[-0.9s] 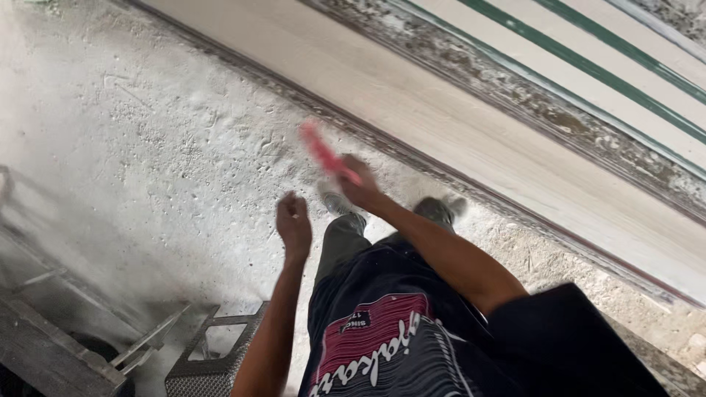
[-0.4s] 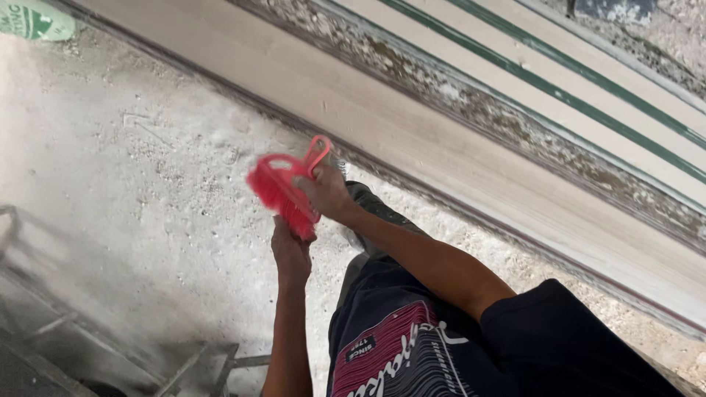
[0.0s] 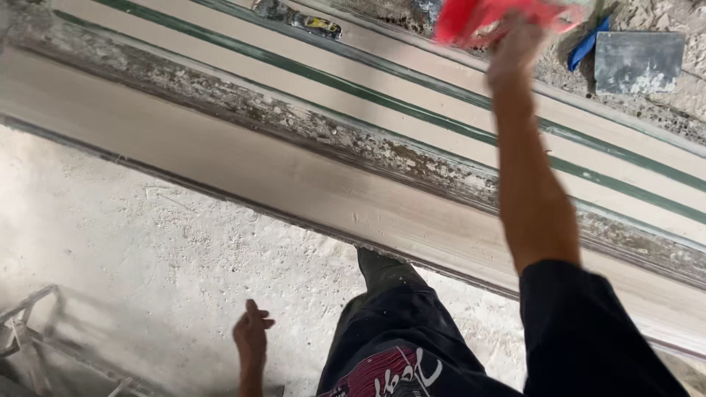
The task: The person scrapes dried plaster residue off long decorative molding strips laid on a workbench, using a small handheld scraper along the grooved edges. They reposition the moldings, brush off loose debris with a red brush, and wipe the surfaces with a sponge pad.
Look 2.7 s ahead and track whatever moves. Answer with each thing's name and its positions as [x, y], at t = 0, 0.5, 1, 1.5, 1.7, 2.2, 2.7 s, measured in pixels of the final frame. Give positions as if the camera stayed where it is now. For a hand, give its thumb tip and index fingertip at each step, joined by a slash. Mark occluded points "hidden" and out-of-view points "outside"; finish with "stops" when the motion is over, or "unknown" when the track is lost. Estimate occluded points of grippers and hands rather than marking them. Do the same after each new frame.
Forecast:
red hand brush: [491, 15] hidden hidden hidden hidden hidden outside
long beige plaster molding in dark-edged mold: [381, 202] [381, 202] [381, 202] [263, 197] [257, 205] [272, 220] [390, 245]
left hand: [254, 304]/[266, 311] [219, 250]/[222, 259] [165, 165]/[134, 136] [37, 87]/[4, 96] [36, 92]/[6, 89] [77, 117]/[47, 70] [147, 154]/[172, 136]
right hand: [521, 6]/[514, 12] [576, 7]/[573, 14] [397, 270]/[406, 267] [317, 241]/[318, 240] [319, 237]/[317, 241] [318, 225]/[308, 231] [404, 241]/[382, 233]

